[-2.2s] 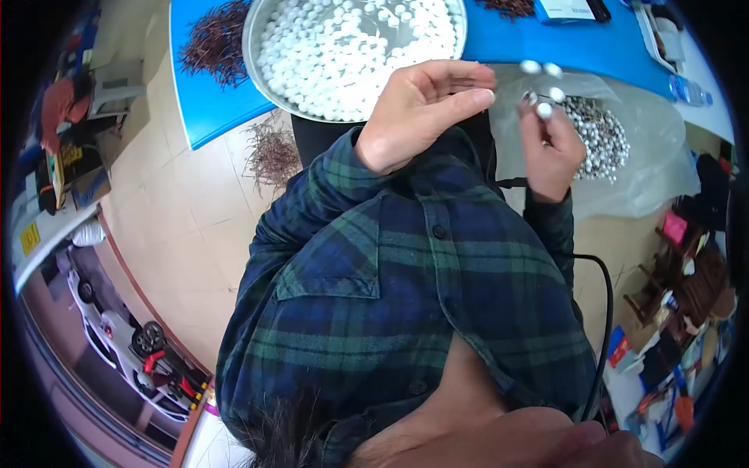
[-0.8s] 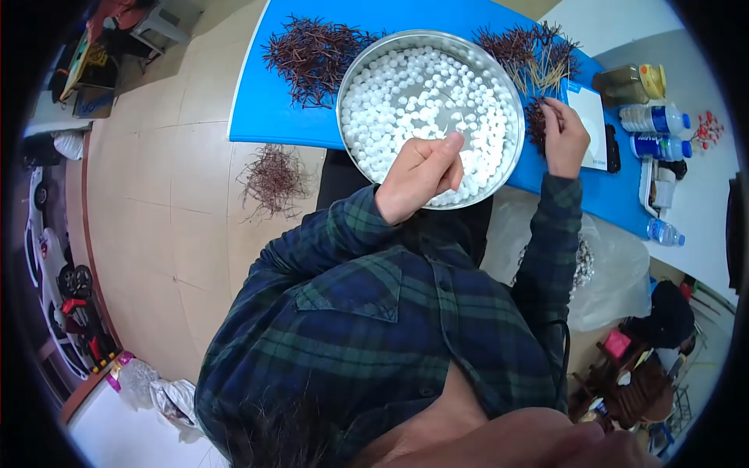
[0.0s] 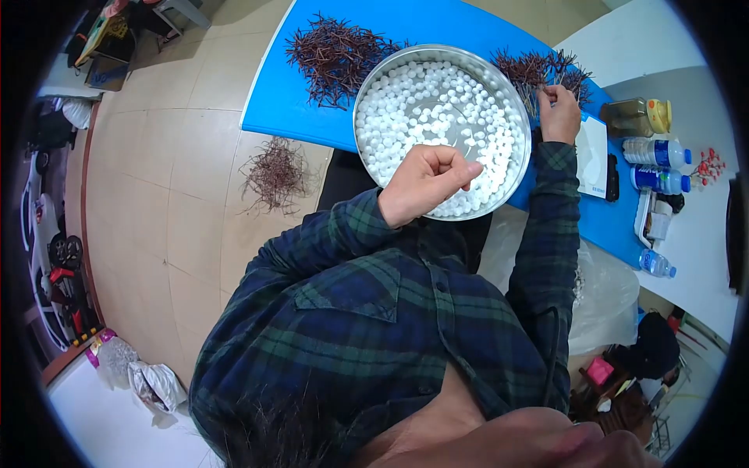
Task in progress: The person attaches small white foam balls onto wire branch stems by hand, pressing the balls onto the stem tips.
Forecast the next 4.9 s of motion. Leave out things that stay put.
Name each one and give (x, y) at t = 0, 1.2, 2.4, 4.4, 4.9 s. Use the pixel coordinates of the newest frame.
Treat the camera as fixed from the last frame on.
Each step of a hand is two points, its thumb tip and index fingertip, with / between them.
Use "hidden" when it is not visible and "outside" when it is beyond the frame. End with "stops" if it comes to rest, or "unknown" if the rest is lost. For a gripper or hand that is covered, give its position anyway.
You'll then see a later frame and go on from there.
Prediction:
brown wire branch stem: hidden (559, 78) (530, 166) (597, 166) (597, 166)
left hand: (475, 167)/(465, 188) (476, 172)/(468, 186) (512, 179)/(514, 173) (507, 192)/(506, 189) (504, 193)/(505, 189)
right hand: (539, 92)/(549, 93) (564, 89)/(566, 83) (527, 175)/(525, 163) (600, 169)/(603, 170) (600, 167)/(600, 167)

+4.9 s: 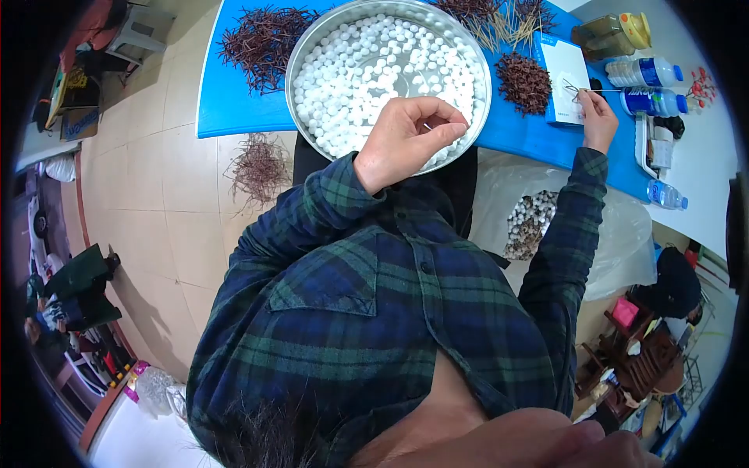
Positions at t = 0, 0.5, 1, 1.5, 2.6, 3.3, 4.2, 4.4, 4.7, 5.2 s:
brown wire branch stem: (578, 91) (578, 90) (584, 96) (581, 97) (590, 96) (496, 88) (382, 84) (371, 88) (369, 82) (366, 83)
right hand: (582, 92)/(583, 93) (582, 92)/(582, 92) (589, 97)/(591, 96) (585, 101)/(586, 97) (598, 103)/(593, 98) (504, 95)/(486, 90) (445, 97)/(449, 80) (431, 97)/(430, 76) (393, 102)/(387, 72) (387, 99)/(383, 67)

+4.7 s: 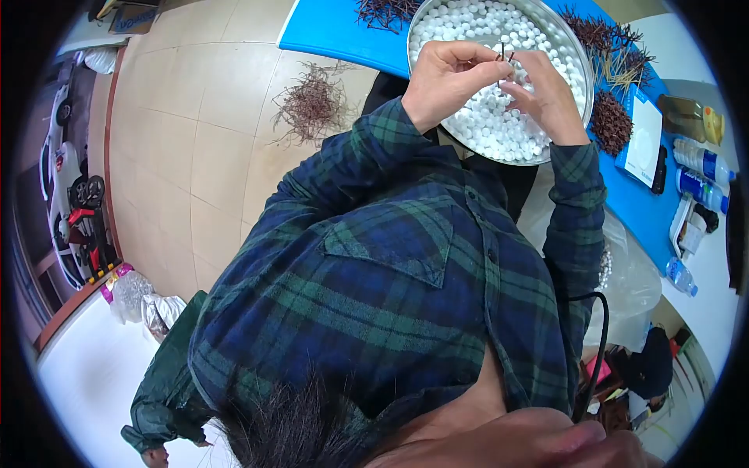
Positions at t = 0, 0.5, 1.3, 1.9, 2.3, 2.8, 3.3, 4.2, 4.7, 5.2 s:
brown wire branch stem: (506, 61) (504, 61) (504, 57) (511, 63) (524, 72) (540, 85) (547, 95) (541, 88) (545, 99) (544, 101)
white foam ball: hidden hidden hidden (547, 70) (559, 88) (575, 90) (555, 109) (549, 99) (573, 103) (562, 103)
white foam ball: hidden hidden hidden hidden (553, 110) (570, 108) (566, 112) (571, 115) (595, 119) (586, 119)
left hand: (501, 75)/(504, 68) (503, 73)/(505, 66) (502, 71)/(503, 64) (507, 74)/(508, 71) (519, 82)/(521, 79) (535, 93)/(539, 93) (540, 98)/(543, 95) (535, 94)/(539, 90) (540, 104)/(543, 102) (541, 109)/(545, 103)
right hand: (504, 88)/(509, 59) (494, 82)/(501, 53) (502, 83)/(500, 73) (552, 80)/(538, 72) (561, 94)/(545, 70) (577, 101)/(564, 80) (568, 104)/(557, 82) (553, 106)/(551, 90) (576, 108)/(572, 91) (567, 109)/(562, 92)

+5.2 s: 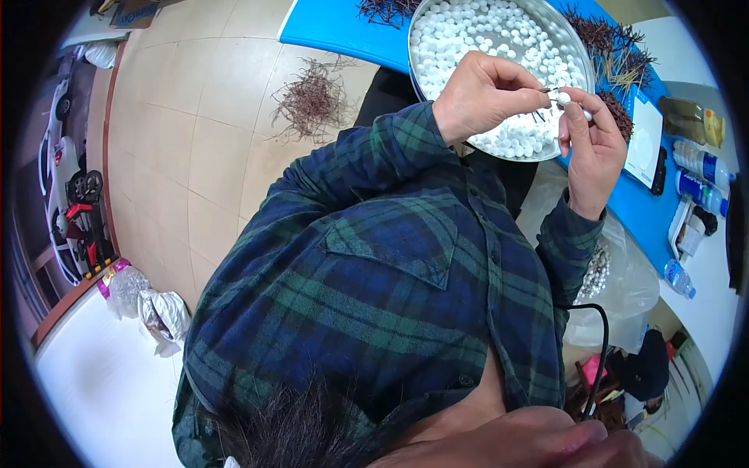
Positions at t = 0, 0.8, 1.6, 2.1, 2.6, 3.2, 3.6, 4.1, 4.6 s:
brown wire branch stem: (545, 97) (548, 98) (547, 102) (546, 103) (547, 108) (546, 112) (547, 106) stops
white foam ball: (586, 116) hidden (580, 104) (566, 100) (563, 107) (561, 111) (593, 125) (570, 109) (564, 109)
right hand: (568, 106)/(563, 89) (575, 106)/(570, 90) (582, 110)/(581, 90) (569, 109)/(569, 93) (565, 114)/(565, 101) (570, 118)/(566, 102) (592, 126)/(588, 104) (572, 119)/(575, 100) (565, 117)/(569, 102)

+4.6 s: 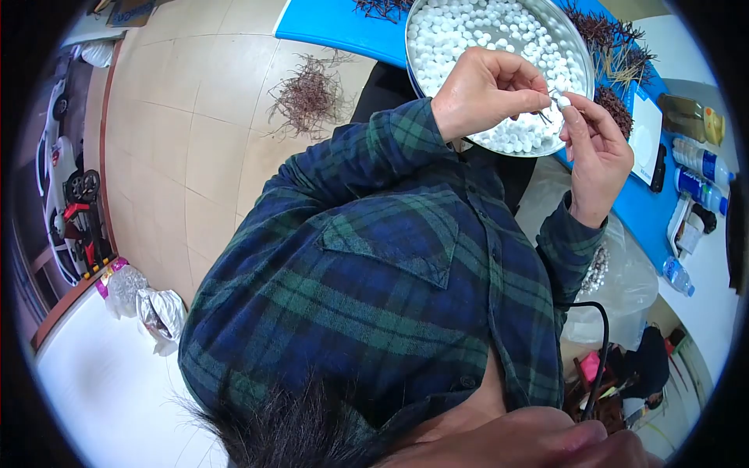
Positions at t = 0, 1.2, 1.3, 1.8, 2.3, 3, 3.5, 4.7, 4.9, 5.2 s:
brown wire branch stem: (547, 101) (538, 93) (538, 94) (542, 96) (542, 97) (525, 72) (516, 69) (533, 82) stops
white foam ball: hidden (582, 116) (578, 115) (564, 106) (559, 107) hidden hidden (546, 76) stops
left hand: (544, 107)/(545, 100) (538, 102)/(537, 102) (539, 104)/(537, 103) (542, 104)/(538, 100) (541, 107)/(538, 101) (526, 78)/(526, 79) (517, 73)/(518, 73) (536, 92)/(534, 77) stops
right hand: (564, 111)/(568, 96) (581, 118)/(577, 101) (578, 119)/(575, 102) (565, 116)/(567, 98) (564, 116)/(562, 97) (565, 108)/(562, 97) (518, 85)/(520, 79) (556, 109)/(559, 94) stops

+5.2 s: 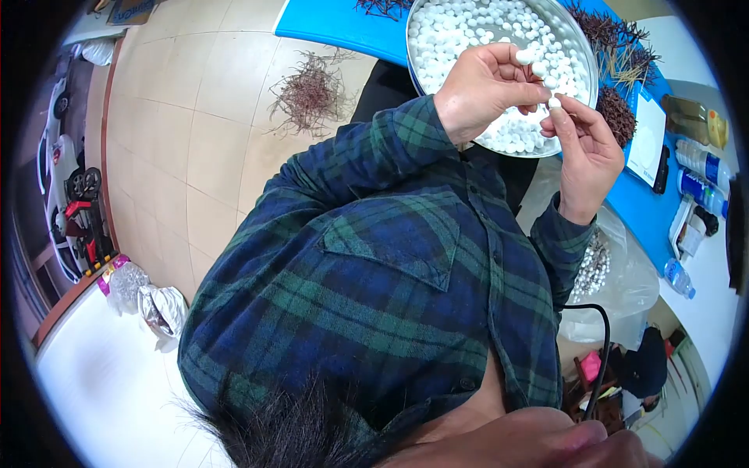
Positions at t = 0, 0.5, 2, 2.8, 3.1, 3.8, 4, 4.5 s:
brown wire branch stem: (538, 85) (533, 77) (548, 93) (578, 122) (581, 126) (569, 118) (569, 117) (578, 121)
white foam ball: (550, 82) hidden hidden (591, 128) stops
white foam ball: (554, 103) hidden hidden (587, 145) (587, 149) (578, 141) (578, 141) (584, 147)
small brown bud cap: hidden hidden hidden hidden (612, 151) (648, 169) (645, 166) (659, 164)
left hand: (542, 96)/(538, 76) (536, 84)/(537, 82) (552, 99)/(552, 103) (578, 129)/(579, 126) (582, 131)/(579, 130) (572, 124)/(572, 125) (571, 124)/(570, 127) (578, 129)/(572, 131)
right hand: (555, 114)/(562, 97) (602, 146)/(605, 142) (614, 124)/(613, 120) (593, 146)/(598, 135) (615, 162)/(621, 154) (650, 174)/(651, 173) (648, 171)/(650, 171) (657, 174)/(660, 169)

